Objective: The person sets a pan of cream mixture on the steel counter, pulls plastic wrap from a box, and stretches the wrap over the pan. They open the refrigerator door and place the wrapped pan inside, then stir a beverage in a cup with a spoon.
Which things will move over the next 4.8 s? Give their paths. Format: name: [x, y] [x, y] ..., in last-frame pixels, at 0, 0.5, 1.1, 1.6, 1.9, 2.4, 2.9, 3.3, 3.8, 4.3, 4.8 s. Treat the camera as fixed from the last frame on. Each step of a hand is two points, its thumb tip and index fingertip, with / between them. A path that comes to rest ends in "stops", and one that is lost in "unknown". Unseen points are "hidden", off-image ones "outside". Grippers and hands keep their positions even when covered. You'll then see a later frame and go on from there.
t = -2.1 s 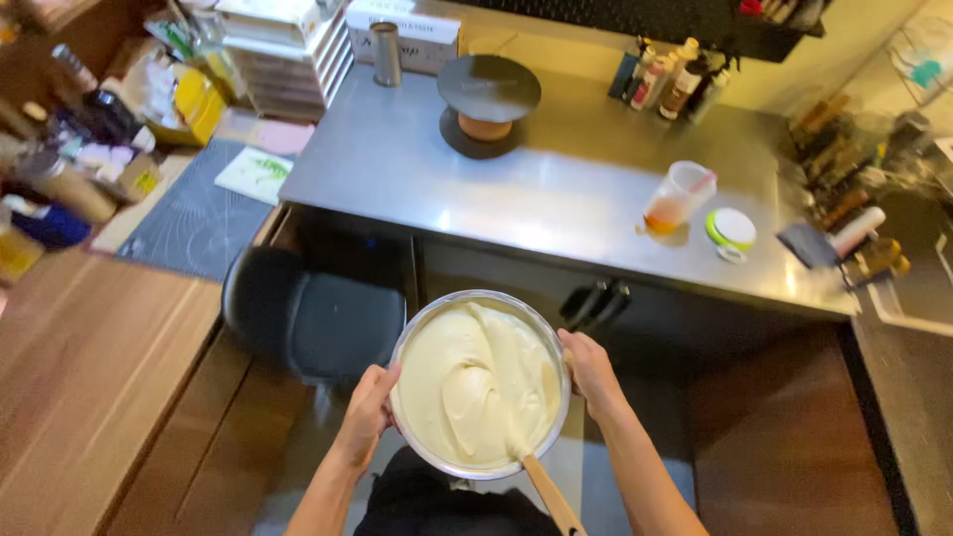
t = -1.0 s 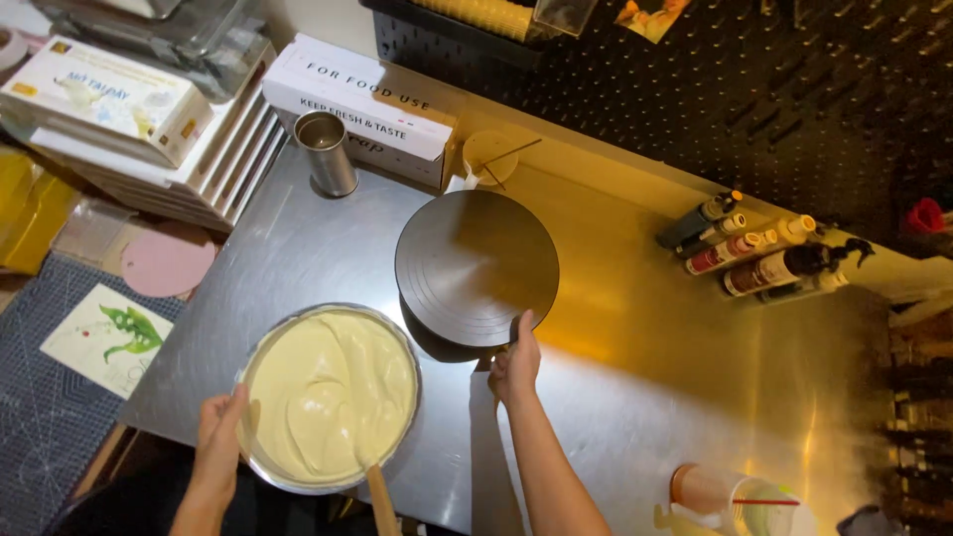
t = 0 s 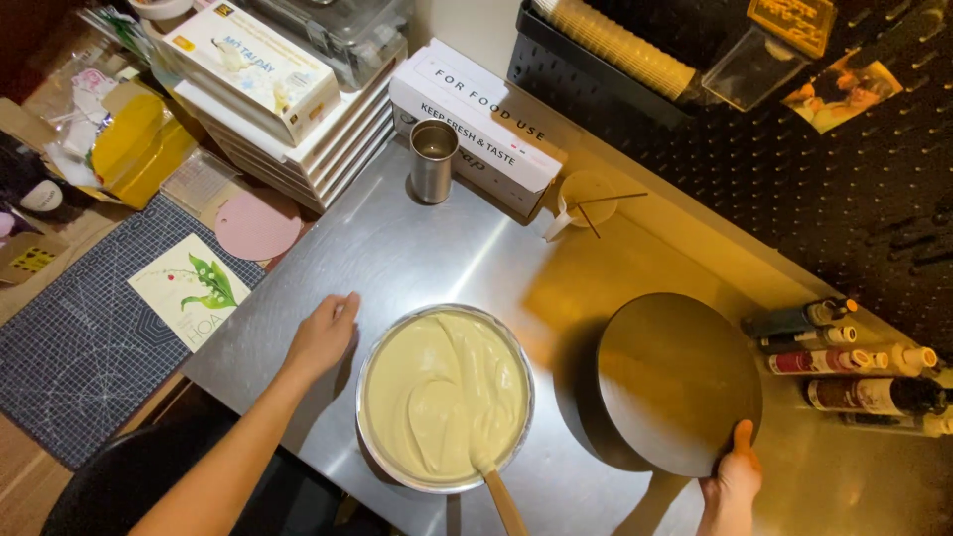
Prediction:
metal bowl of cream: [444, 398] [444, 398] [444, 398] [444, 398] [444, 398] [444, 398] [444, 398] [454, 392] [477, 407] [474, 416] [474, 416]
steel tumbler: [432, 159] [437, 154] [306, 242] [88, 328] [77, 367] stops
white plastic wrap box: [476, 131] [476, 131] [476, 131] [485, 117] [483, 124] [473, 136] [464, 236] [472, 260] stops
left hand: [356, 302]/[353, 308] [463, 173]/[420, 130] [342, 260]/[293, 216] [123, 319]/[39, 334] [103, 359]/[31, 376] [117, 363]/[25, 397] [283, 342]/[261, 340] [354, 382]/[380, 386] [391, 343]/[404, 370] [392, 422]/[398, 435] [419, 520]/[402, 509]
right hand: [746, 422]/[726, 415] [794, 511]/[799, 516] [573, 300]/[571, 302] [552, 150]/[546, 180] [562, 147]/[576, 175] [532, 175]/[547, 166] [557, 230]/[554, 230] [568, 308]/[557, 320] [593, 370]/[589, 396] [563, 488]/[558, 489] [412, 506]/[396, 506]

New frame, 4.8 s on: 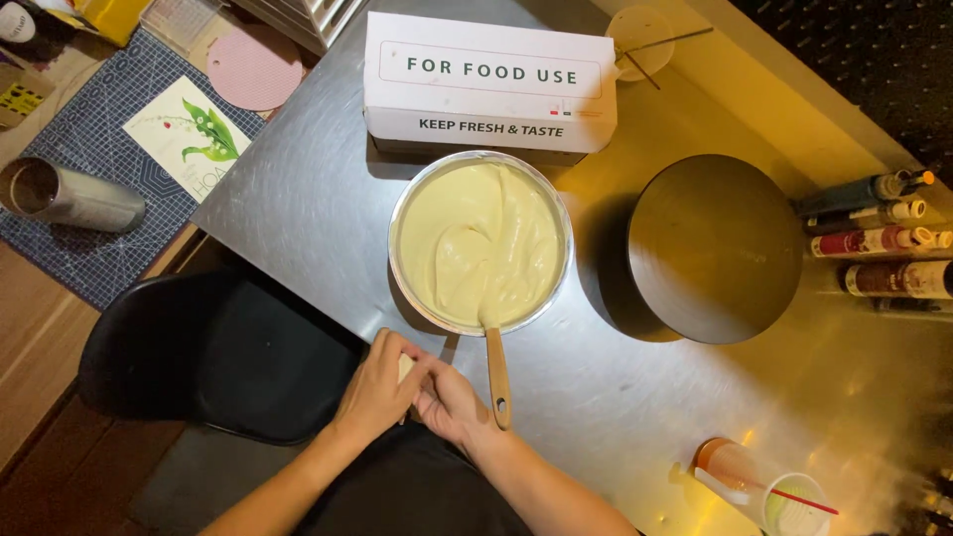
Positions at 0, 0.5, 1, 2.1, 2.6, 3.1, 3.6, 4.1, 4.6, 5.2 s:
metal bowl of cream: [479, 243] [479, 243] [479, 268] [475, 287] [476, 282] [468, 301] [477, 304] [472, 277] [474, 286] [477, 305]
wooden-handled spatula: [497, 369] [497, 369] [556, 319] [518, 322] [554, 292] [491, 297] [497, 329] [540, 311] [499, 287] [477, 324]
left hand: [426, 360]/[409, 351] [384, 262]/[379, 261] [398, 200]/[414, 242] [355, 235]/[395, 269] [391, 329]/[427, 333] [365, 320]/[413, 309] [376, 257]/[405, 269] [350, 293]/[390, 295] [396, 342]/[444, 341] [374, 301]/[416, 298]
right hand: [419, 353]/[404, 352] [554, 358]/[519, 378] [566, 336]/[581, 342] [539, 330]/[557, 331] [552, 318]/[566, 320] [512, 307]/[516, 334] [499, 346]/[527, 361] [565, 331]/[570, 317] [522, 291]/[527, 321] [492, 327]/[509, 353]

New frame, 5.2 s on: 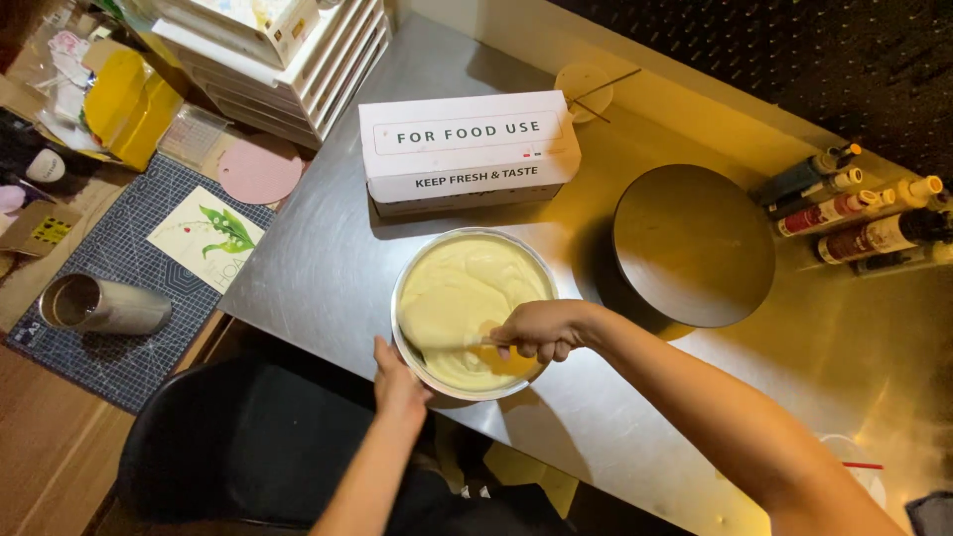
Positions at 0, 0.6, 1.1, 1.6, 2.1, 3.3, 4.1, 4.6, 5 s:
metal bowl of cream: [474, 313] [473, 313] [471, 297] [470, 299] [476, 305] [485, 290] [496, 273] stops
wooden-handled spatula: [479, 339] [494, 352] [540, 325] [486, 300] [493, 349] [553, 338] stops
white plastic wrap box: [469, 150] [469, 150] [469, 150] [469, 150] [469, 150] [469, 150] [448, 129] stops
left hand: [382, 338]/[420, 330] [359, 300]/[389, 330] [349, 337]/[398, 344] [412, 371]/[453, 363] [371, 318]/[417, 315] [382, 275]/[408, 284] [369, 203]/[348, 165] [384, 242]/[391, 266] [396, 266]/[427, 277]
right hand: [492, 336]/[512, 357] [493, 364]/[520, 378] [563, 337]/[564, 331] [499, 306]/[509, 331] [492, 354]/[515, 375] [578, 221]/[576, 238] [544, 81]/[548, 113] [558, 116]/[567, 126] [583, 187]/[553, 216]

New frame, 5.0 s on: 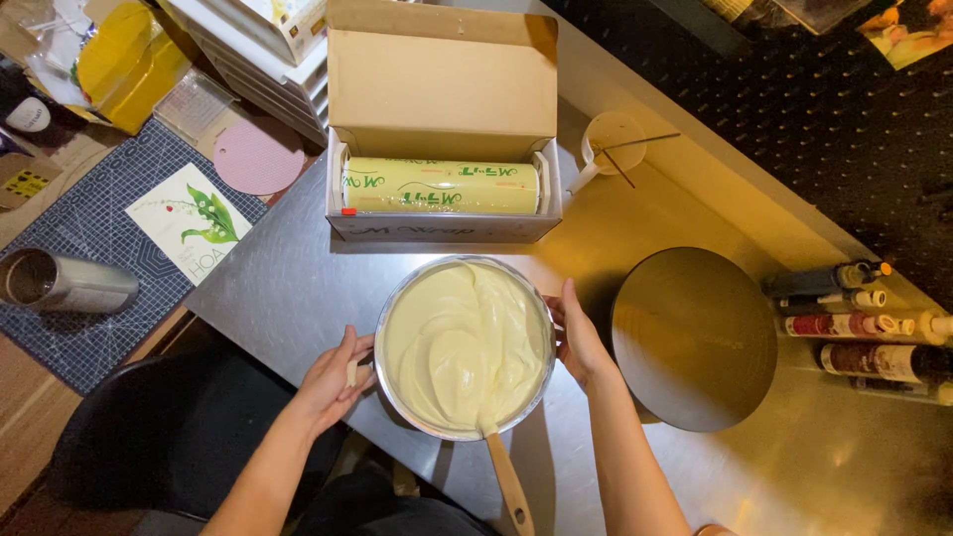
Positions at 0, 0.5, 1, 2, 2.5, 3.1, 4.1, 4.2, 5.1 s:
roll of plastic wrap: [442, 186] [442, 186] [442, 186] [452, 195] [452, 222] [455, 211] stops
clear plastic wrap sheet: hidden hidden [450, 215] [456, 164] [451, 387] [463, 339] stops
left hand: [349, 328]/[385, 339] [331, 212]/[330, 205] [369, 208]/[349, 224] [359, 90]/[377, 110] [274, 452]/[282, 466] [410, 418]/[400, 423] [385, 298]/[391, 301] [385, 303]/[387, 310] [381, 326]/[387, 329]
right hand: [569, 281]/[534, 299] [558, 218]/[574, 206] [538, 195]/[552, 219] [583, 124]/[575, 125] [644, 399]/[643, 421] [528, 413]/[533, 430] [558, 295]/[550, 284] [557, 299]/[548, 291] [541, 321]/[528, 316]

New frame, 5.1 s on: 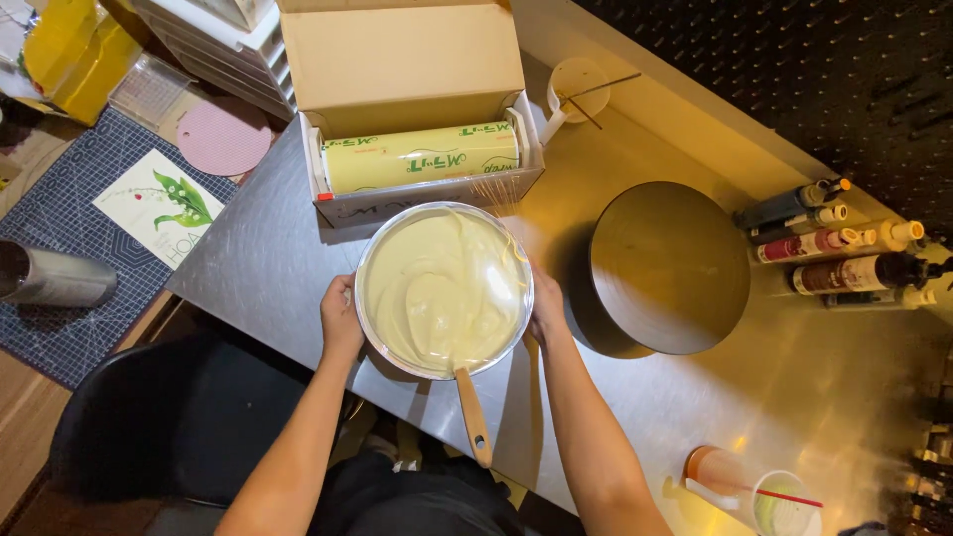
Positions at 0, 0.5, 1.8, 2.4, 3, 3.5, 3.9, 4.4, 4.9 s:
clear plastic wrap sheet: [444, 280] [449, 289] [452, 280] [439, 287] [441, 285] [442, 281] [440, 289] [439, 299] [437, 302]
left hand: [362, 281]/[368, 284] [362, 337]/[371, 349] [375, 345]/[376, 349] [349, 235]/[344, 242] [353, 210]/[358, 216] [392, 207]/[393, 217] [380, 208]/[382, 226] [369, 215]/[377, 240] [365, 270]/[372, 281]
right hand: [521, 266]/[508, 263] [545, 304]/[537, 308] [537, 305]/[534, 307] [457, 212]/[463, 204] [397, 188]/[398, 183] [495, 192]/[492, 208] [481, 188]/[488, 207] [475, 202]/[482, 219] [477, 226]/[477, 235]

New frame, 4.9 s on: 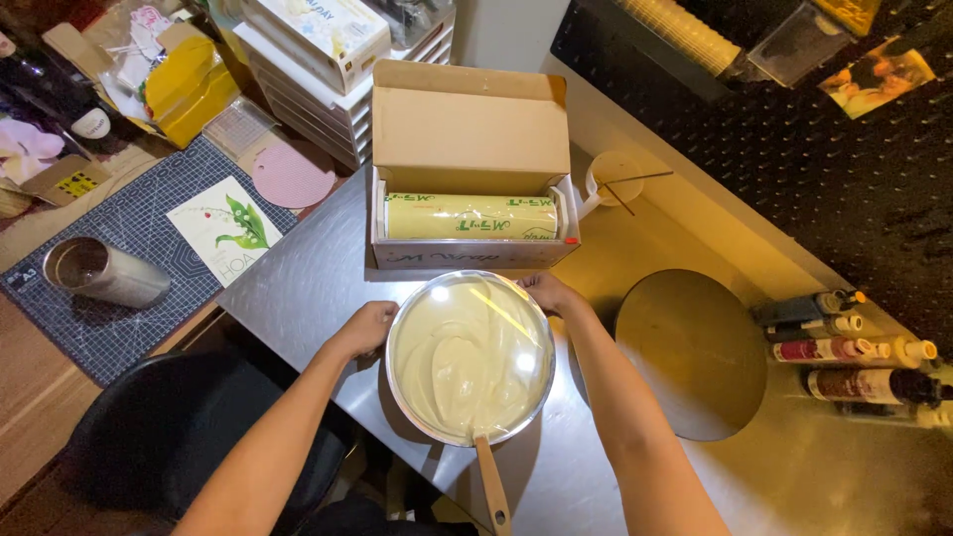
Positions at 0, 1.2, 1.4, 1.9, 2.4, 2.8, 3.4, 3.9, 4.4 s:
metal bowl of cream: [469, 357] [469, 357] [469, 357] [469, 357] [469, 357] [461, 374] [515, 519] outside outside
white plastic wrap box: [472, 204] [472, 204] [468, 194] [492, 227] [497, 117] [502, 131] stops
clear plastic wrap sheet: [469, 353] [465, 331] [465, 331] [465, 331] [465, 331] [460, 367] outside outside outside
left hand: [402, 314]/[407, 326] [353, 244]/[351, 247] [363, 219]/[361, 220] [367, 217]/[391, 264] [403, 110]/[413, 118] [367, 365]/[375, 394] [427, 439]/[442, 457] outside outside
right hand: [509, 287]/[508, 295] [574, 237]/[578, 235] [561, 141]/[573, 158] [585, 202]/[561, 248] [546, 202]/[576, 191] [558, 410]/[543, 429] outside/[552, 534] outside outside

